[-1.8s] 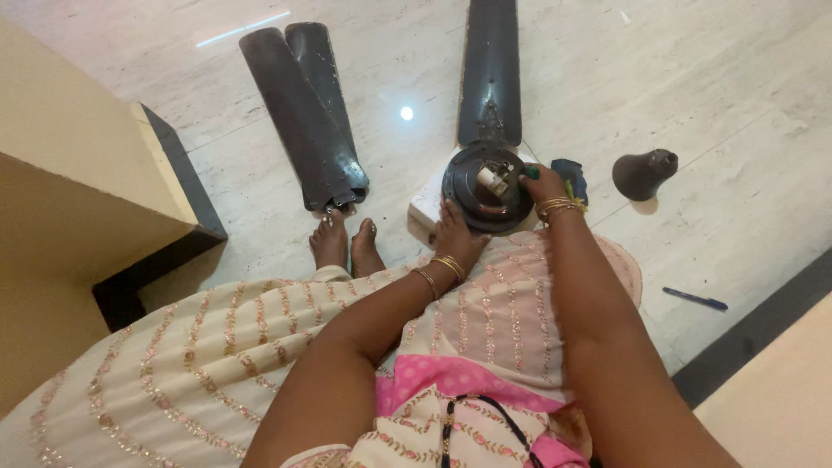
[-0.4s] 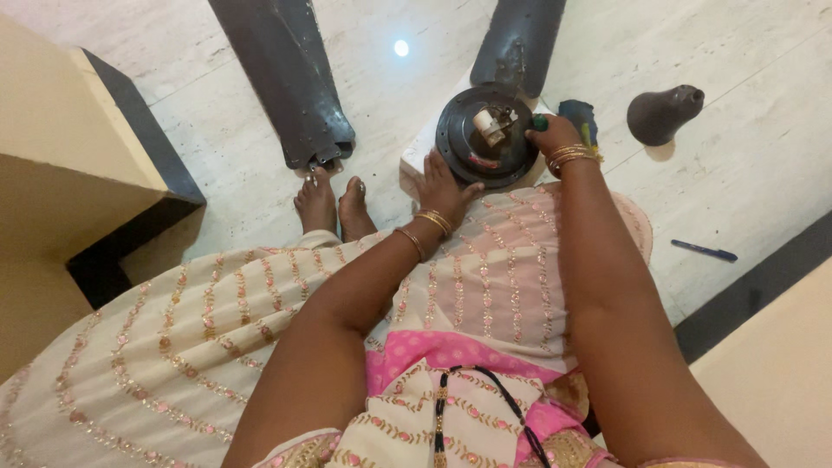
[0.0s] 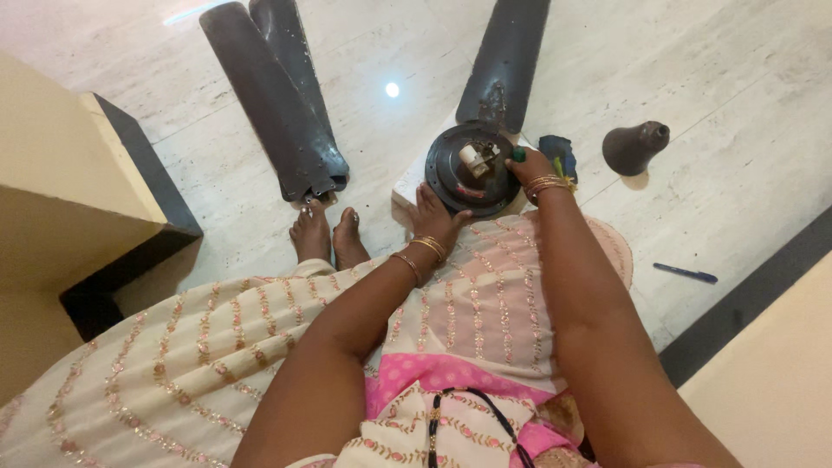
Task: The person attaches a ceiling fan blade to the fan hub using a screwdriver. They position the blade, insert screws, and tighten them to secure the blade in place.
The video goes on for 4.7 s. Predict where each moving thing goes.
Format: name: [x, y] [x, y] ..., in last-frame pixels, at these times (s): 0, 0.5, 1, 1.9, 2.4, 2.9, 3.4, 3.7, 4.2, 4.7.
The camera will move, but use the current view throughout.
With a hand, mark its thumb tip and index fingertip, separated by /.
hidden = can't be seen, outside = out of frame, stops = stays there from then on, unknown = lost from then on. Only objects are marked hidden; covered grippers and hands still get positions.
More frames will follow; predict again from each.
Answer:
dark ceiling fan hub with one blade: [473, 168] [471, 163] [476, 161] [479, 152] stops
green-handled screwdriver: [517, 155] [514, 156] [533, 153] [536, 152] [535, 153] [527, 154] [563, 130] [467, 156] [431, 213] [423, 230]
left hand: [473, 213]/[423, 183] [463, 207]/[419, 172] [461, 206]/[415, 177] [458, 198]/[411, 189] [403, 216]/[394, 201] [426, 251]/[421, 247] [424, 233]/[415, 226] [437, 250]/[437, 244] [430, 253]/[419, 250] [381, 214]/[376, 213]
right hand: [506, 161]/[512, 156] [503, 163]/[511, 160] [519, 163]/[527, 171] [525, 163]/[527, 171] [521, 161]/[525, 170] [513, 163]/[518, 173] [552, 122]/[557, 111] [449, 154]/[451, 146] [430, 222]/[431, 215] [434, 237]/[427, 236]

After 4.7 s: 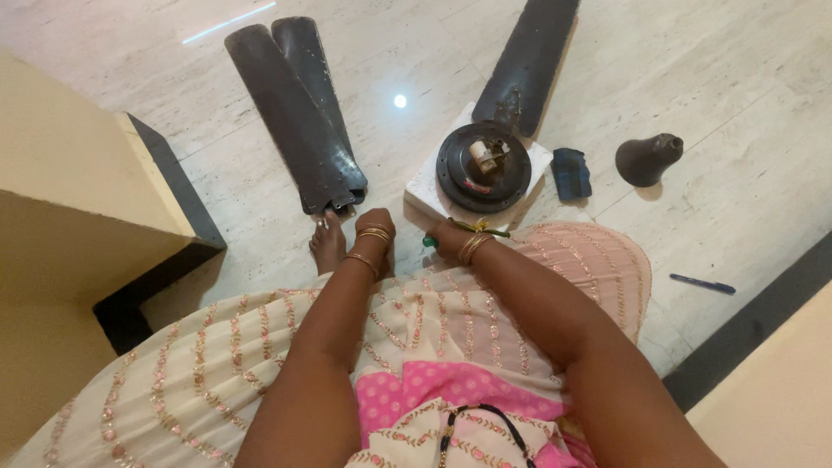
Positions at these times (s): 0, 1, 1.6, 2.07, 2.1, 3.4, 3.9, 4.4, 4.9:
dark fan blade: [294, 121] [294, 121] [294, 121] [294, 121] [294, 121] [294, 121] [291, 109] [306, 109] [340, 117]
green-handled screwdriver: [429, 242] [426, 245] [432, 241] [448, 247] [449, 250] [431, 227] [439, 201] [463, 194] [455, 195]
left hand: [388, 226]/[383, 225] [374, 228]/[349, 212] [379, 210]/[370, 204] [349, 200]/[343, 199] [346, 198]/[339, 197] [302, 190]/[291, 193] [313, 188]/[312, 196] [336, 172]/[335, 176] [386, 171]/[384, 173]
right hand: [440, 249]/[433, 248] [434, 255]/[431, 252] [437, 251]/[433, 245] [450, 248]/[455, 243] [450, 249]/[455, 244] [437, 218]/[439, 221] [436, 210]/[437, 199] [447, 200]/[444, 192] [439, 197]/[437, 193]

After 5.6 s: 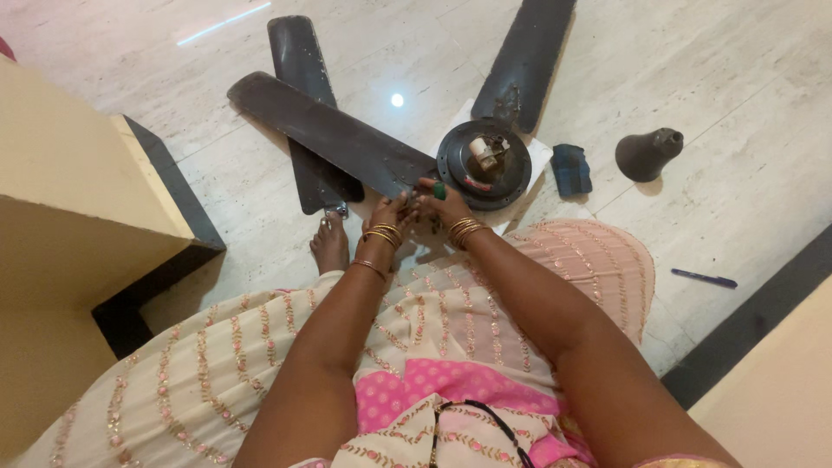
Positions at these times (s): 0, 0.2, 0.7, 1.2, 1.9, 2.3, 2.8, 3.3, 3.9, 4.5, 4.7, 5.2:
dark fan blade: [334, 137] [330, 136] [328, 136] [332, 141] [329, 141] [325, 148] [326, 144] [320, 143] [318, 150] [305, 172] [306, 171] [298, 170]
green-handled screwdriver: [438, 191] [434, 192] [425, 193] [432, 194] [429, 191] [434, 189] [432, 181] [405, 208] [409, 207] [414, 203] [416, 199] [421, 200]
left hand: [403, 193]/[404, 193] [401, 197]/[400, 201] [403, 199]/[401, 204] [405, 200]/[402, 205] [403, 194]/[400, 199] [405, 198]/[404, 205] [407, 197]/[402, 202] [403, 196]/[412, 194] [382, 187]/[384, 187] [371, 191]/[373, 194] [386, 196]/[391, 207] [407, 211]/[399, 171]
right hand: [422, 198]/[421, 180] [417, 199]/[418, 180] [412, 197]/[412, 183] [415, 194]/[418, 180] [410, 193]/[412, 175] [420, 190]/[421, 174] [418, 187]/[420, 171] [408, 210]/[400, 188] [414, 198]/[403, 187] [416, 198]/[406, 187] [420, 196]/[410, 187] [425, 196]/[413, 184]

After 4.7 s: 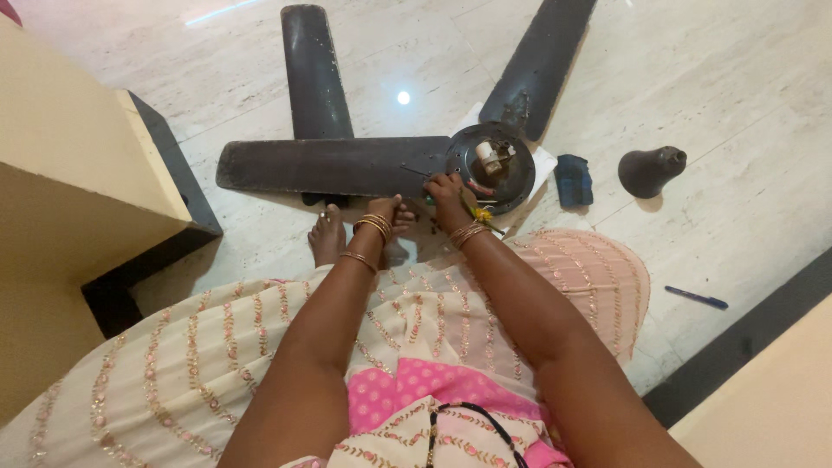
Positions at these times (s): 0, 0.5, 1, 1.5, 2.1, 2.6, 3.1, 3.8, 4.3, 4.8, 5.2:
green-handled screwdriver: [430, 200] [435, 202] [575, 170] [567, 362] [580, 383] [439, 216] hidden hidden hidden [440, 209] [502, 142]
left hand: [399, 196]/[403, 206] [420, 212]/[415, 171] [403, 201]/[419, 169] [406, 205]/[417, 170] [409, 209]/[416, 174] [395, 203]/[414, 175] [410, 190]/[420, 168] [412, 196]/[422, 171] [409, 201]/[423, 170] [411, 196]/[421, 172] [411, 189]/[419, 167]
right hand: [434, 198]/[426, 188] [439, 198]/[429, 185] [492, 195]/[478, 167] [615, 436]/[594, 427] [644, 441]/[617, 441] [431, 221]/[430, 216] [429, 215]/[415, 218] [430, 209]/[418, 221] [434, 211]/[412, 229] [431, 207]/[433, 199] [479, 150]/[476, 142]

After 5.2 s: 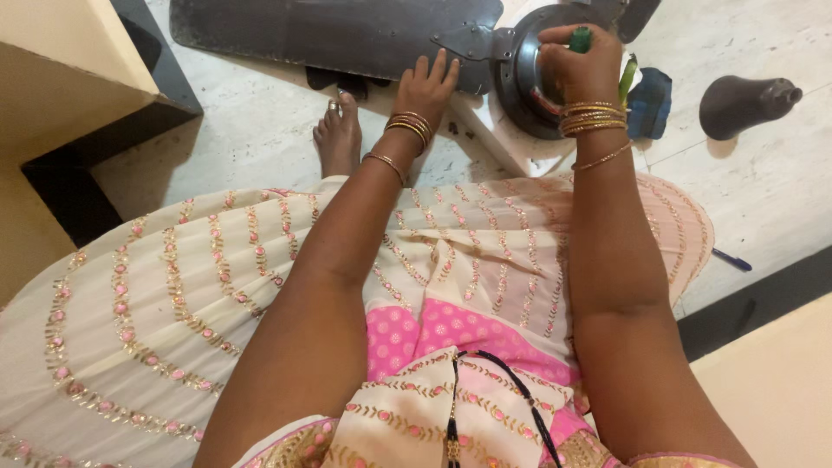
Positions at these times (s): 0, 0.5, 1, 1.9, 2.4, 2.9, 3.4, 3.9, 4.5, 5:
dark fan blade: [335, 34] [338, 37] [337, 38] [333, 27] [323, 21] [314, 22] [341, 37] [345, 43] [347, 41] [332, 32]
green-handled screwdriver: [580, 40] [576, 34] [539, 17] [529, 24] [543, 11] [552, 11] [547, 15] [524, 25] stops
left hand: [438, 86]/[454, 57] [445, 92]/[459, 69] [446, 92]/[457, 70] [437, 87]/[444, 69] [434, 79]/[447, 62] [442, 59]/[451, 46] [452, 105]/[472, 84] [462, 111]/[465, 90] [429, 91]/[471, 47] [434, 79]/[465, 43]
right hand: [546, 46]/[545, 34] [546, 37]/[551, 24] [526, 19]/[526, 16] [528, 26]/[524, 24] [536, 21]/[526, 19] [535, 19]/[536, 18] [531, 23]/[532, 19] [531, 37]/[522, 34] [526, 37]/[518, 31] [525, 39]/[520, 31]

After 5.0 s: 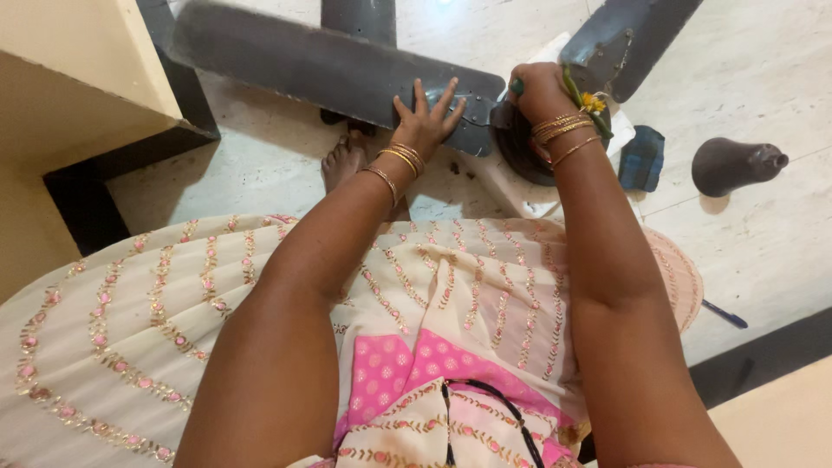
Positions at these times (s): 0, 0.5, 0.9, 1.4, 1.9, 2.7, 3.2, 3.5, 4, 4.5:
dark fan blade: [341, 75] [319, 74] [319, 74] [311, 69] [323, 78] [312, 75] [315, 71] [316, 70] [340, 79] [344, 79]
left hand: [433, 125]/[464, 96] [442, 129]/[463, 94] [438, 136]/[460, 93] [432, 132]/[454, 89] [440, 132]/[458, 94] [439, 128]/[459, 91] [439, 129]/[460, 92] [443, 128]/[458, 94] [436, 128]/[457, 98] [469, 152]/[466, 108]

